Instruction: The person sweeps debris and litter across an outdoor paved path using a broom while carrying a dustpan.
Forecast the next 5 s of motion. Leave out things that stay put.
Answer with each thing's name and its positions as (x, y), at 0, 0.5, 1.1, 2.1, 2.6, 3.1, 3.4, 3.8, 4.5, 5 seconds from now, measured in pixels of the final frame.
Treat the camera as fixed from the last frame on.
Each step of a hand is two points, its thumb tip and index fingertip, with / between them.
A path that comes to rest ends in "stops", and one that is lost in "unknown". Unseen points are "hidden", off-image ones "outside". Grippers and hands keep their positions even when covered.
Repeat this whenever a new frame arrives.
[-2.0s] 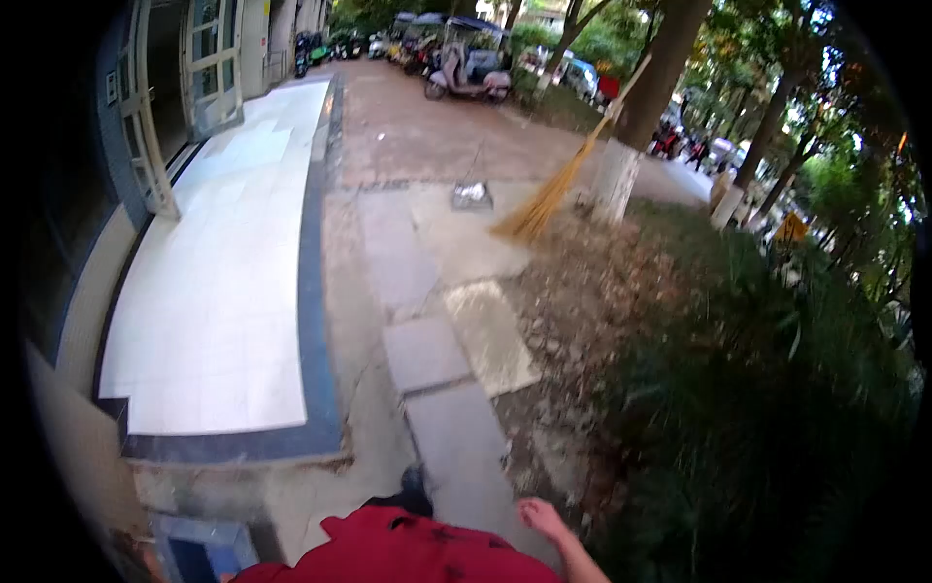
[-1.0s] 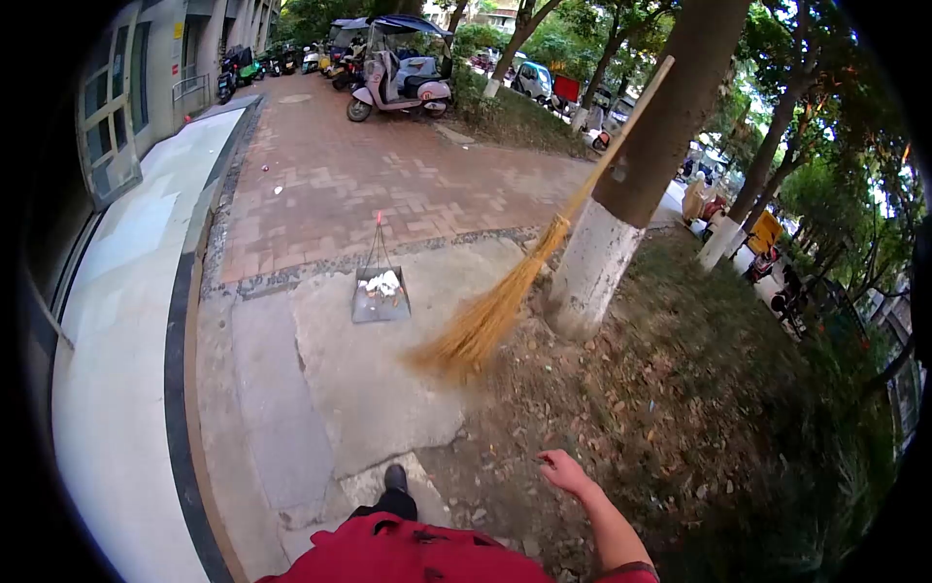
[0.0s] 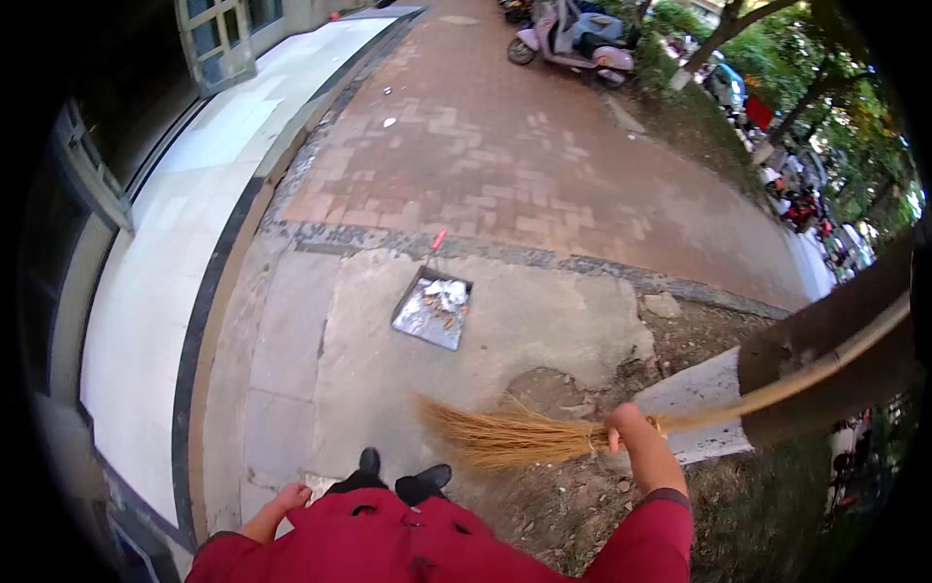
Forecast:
straw broom with bamboo handle: (626, 431) (552, 506) (474, 342) (449, 100) (398, 80) (375, 79) (396, 64) (382, 66) (388, 57) (404, 46)
metal dustpan with red grip: (433, 308) (433, 308) (438, 305) (313, 239) (328, 230) (339, 200) (343, 165) (338, 150) (329, 162) (320, 162)
large crumpled white tissue: (389, 122) (389, 122) (389, 122) (389, 122) (389, 122) (389, 122) (389, 122) (389, 122) (389, 122) (388, 32)
left hand: (309, 493)/(308, 498) (344, 376)/(343, 376) (414, 255)/(413, 254) (304, 167)/(298, 174) (305, 160)/(300, 166) (324, 121)/(322, 124) (326, 89)/(324, 89) (325, 80)/(324, 81) (316, 91)/(312, 93) (314, 96)/(309, 100)
right hand: (612, 448)/(615, 428) (542, 485)/(553, 486) (480, 308)/(485, 342) (447, 86)/(442, 98) (388, 74)/(388, 83) (364, 80)/(364, 88) (389, 61)/(388, 68) (374, 65)/(372, 71) (380, 54)/(381, 61) (397, 41)/(401, 46)

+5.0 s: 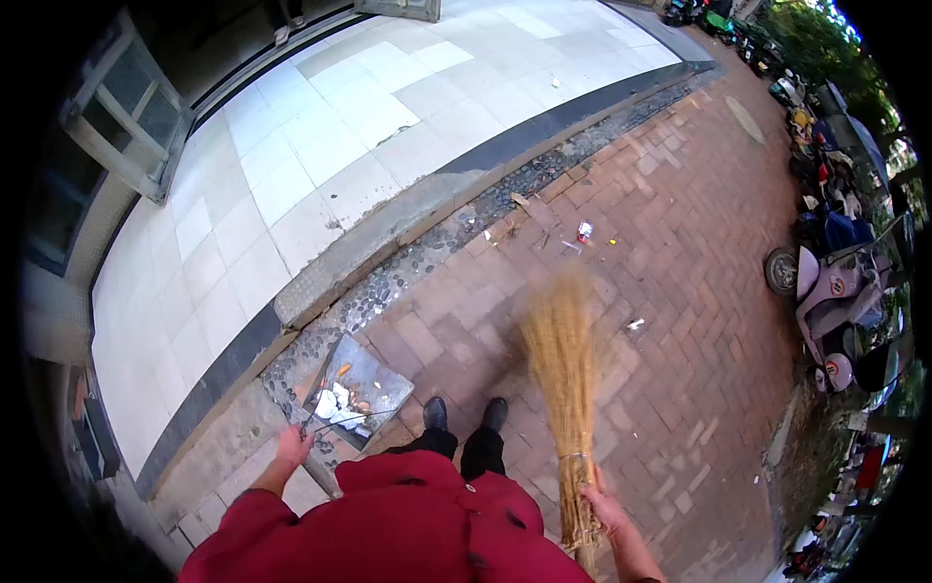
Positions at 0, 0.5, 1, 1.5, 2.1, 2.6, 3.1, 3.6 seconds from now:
straw broom with bamboo handle: (578, 507) (565, 424) (523, 404) (594, 403) (690, 330) (700, 269) (724, 191) (751, 169)
metal dustpan with red grip: (357, 392) (375, 387) (385, 399) (391, 386) (546, 282) (596, 231) (575, 211) (621, 168)
large crumpled white tissue: (636, 324) (662, 295) stops
red cigarette pack: (584, 232) (584, 232) (584, 232) (584, 232) (584, 232) (767, 184) (731, 244) (731, 244)
left hand: (313, 438)/(301, 436) (304, 426)/(291, 428) (326, 430)/(312, 432) (352, 422)/(338, 424) (492, 304)/(476, 307) (564, 234)/(551, 241) (564, 229)/(553, 236) (611, 159)/(605, 155)
right hand: (582, 487)/(591, 465) (564, 404)/(560, 395) (518, 381)/(516, 365) (596, 380)/(589, 366) (691, 312)/(683, 310) (696, 250)/(684, 248) (719, 180)/(707, 185) (745, 156)/(737, 164)

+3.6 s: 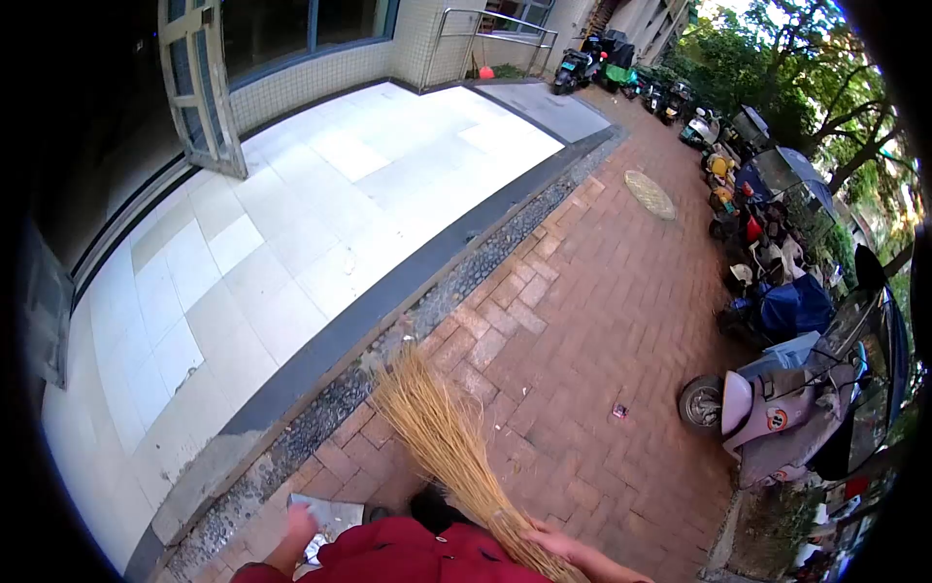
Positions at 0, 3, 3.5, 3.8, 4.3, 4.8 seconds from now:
straw broom with bamboo handle: (532, 548) hidden (556, 272) (624, 247) (686, 224) (705, 189)

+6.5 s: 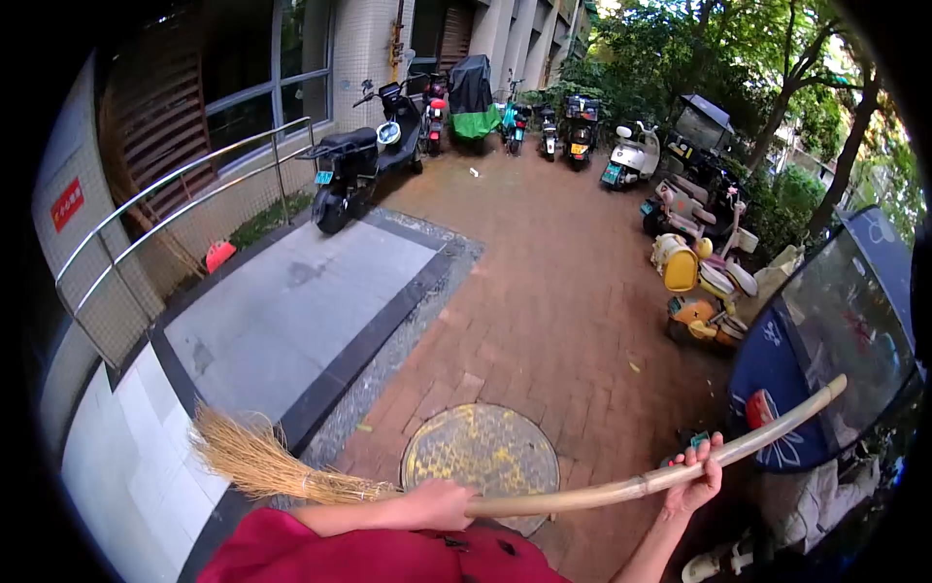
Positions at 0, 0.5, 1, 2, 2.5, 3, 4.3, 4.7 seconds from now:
straw broom with bamboo handle: (371, 494) (428, 234) (477, 151) (493, 104) (512, 116) (523, 115) (522, 130) (578, 143)
small white carton: (473, 172) (473, 172) (473, 172) (473, 172) (473, 172) (545, 114) (632, 234) (632, 234)
left hand: (471, 516)/(469, 502) (457, 278)/(452, 274) (504, 171)/(503, 168) (502, 119)/(503, 118) (513, 132)/(514, 132) (524, 119)/(525, 120) (503, 131)/(504, 131) (569, 164)/(570, 164)
right hand: (710, 458)/(717, 433) (582, 187)/(580, 193) (581, 131)/(584, 137) (530, 96)/(534, 99) (530, 101)/(531, 102) (538, 104)/(540, 104) (458, 94)/(457, 96) (531, 124)/(530, 126)

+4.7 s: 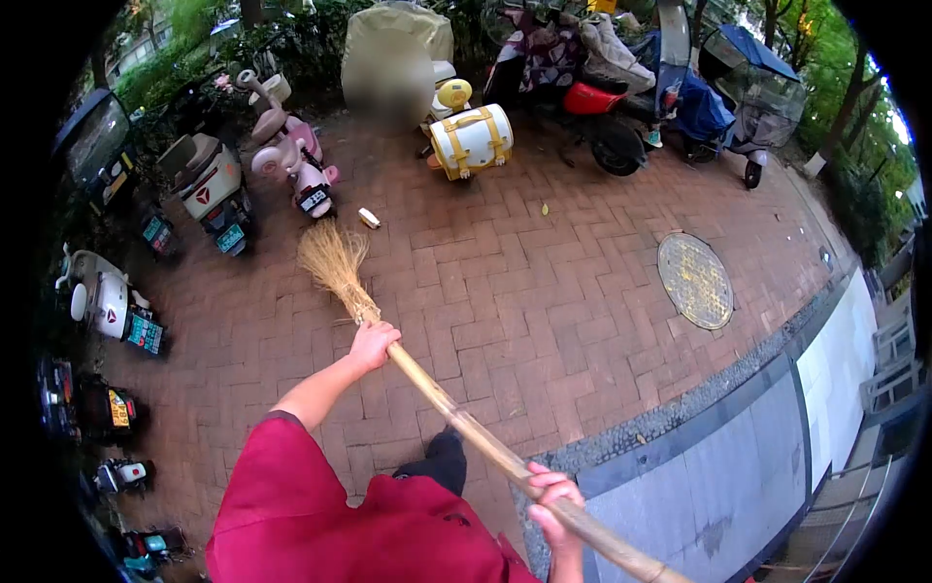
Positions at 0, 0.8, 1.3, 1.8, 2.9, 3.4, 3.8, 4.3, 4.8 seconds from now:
straw broom with bamboo handle: (366, 312) (620, 219) (697, 194) (635, 105) (663, 133) (741, 230) (753, 292) (770, 278) (773, 237)
small white carton: (368, 219) (585, 199) (655, 200) stops
yellow-green leaf: (545, 208) (545, 208) (545, 208) (545, 208) (545, 208) (545, 208) (545, 208) (545, 208) (777, 197)

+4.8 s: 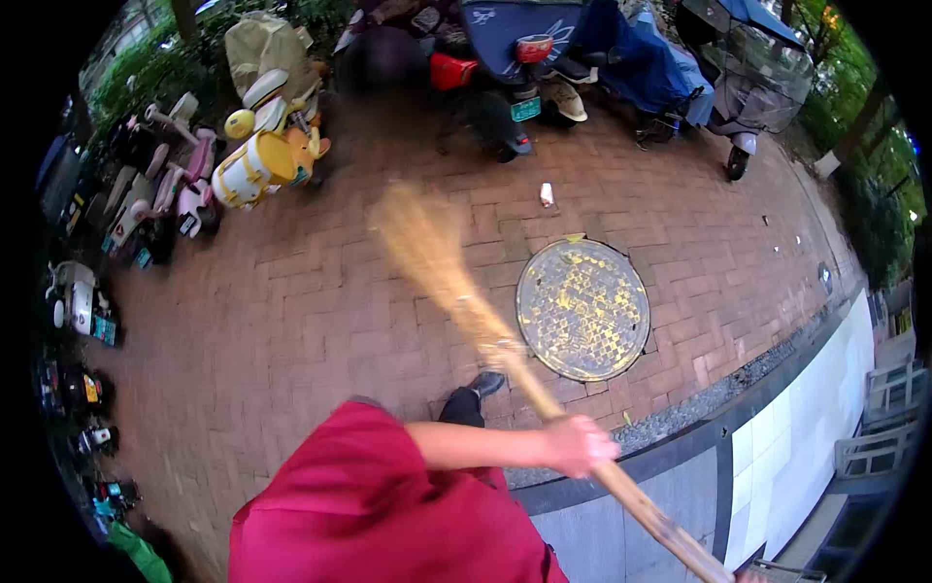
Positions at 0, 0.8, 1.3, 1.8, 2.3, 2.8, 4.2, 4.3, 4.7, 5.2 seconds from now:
straw broom with bamboo handle: (501, 350) (703, 230) (758, 284) (765, 210) (711, 137) (794, 189) (831, 196) (828, 191) (819, 198) (841, 234)
red cigarette pack: (765, 220) (765, 220) (765, 220) (765, 220) (765, 220) (765, 220) (765, 220) (765, 220) (765, 220) (839, 206)
small crumpled white paper: (775, 249) (775, 249) (775, 249) (775, 249) (775, 249) (775, 249) (775, 249) (775, 249) (775, 249) (839, 216)
small white carton: (546, 194) (697, 148) (808, 192) (765, 232) (765, 232) (765, 232) (765, 232) (765, 232) (765, 232) (845, 217)
yellow-green leaf: (574, 236) (581, 229) (581, 229) (754, 148) (728, 134) hidden hidden hidden hidden hidden
left hand: (576, 448)/(587, 437) (718, 323)/(724, 317) (776, 360)/(781, 355) (791, 268)/(794, 262) (708, 189)/(709, 184) (802, 235)/(804, 234) (832, 224)/(831, 223) (825, 214)/(825, 214) (823, 223)/(823, 225) (858, 259)/(857, 258)
right hand: (763, 577)/(753, 579) (832, 397)/(830, 405) (883, 388)/(880, 395) (886, 310)/(885, 314) (794, 198)/(797, 200) (859, 248)/(859, 251) (868, 249)/(868, 251) (862, 239)/(861, 242) (858, 243)/(856, 245) (893, 278)/(891, 278)

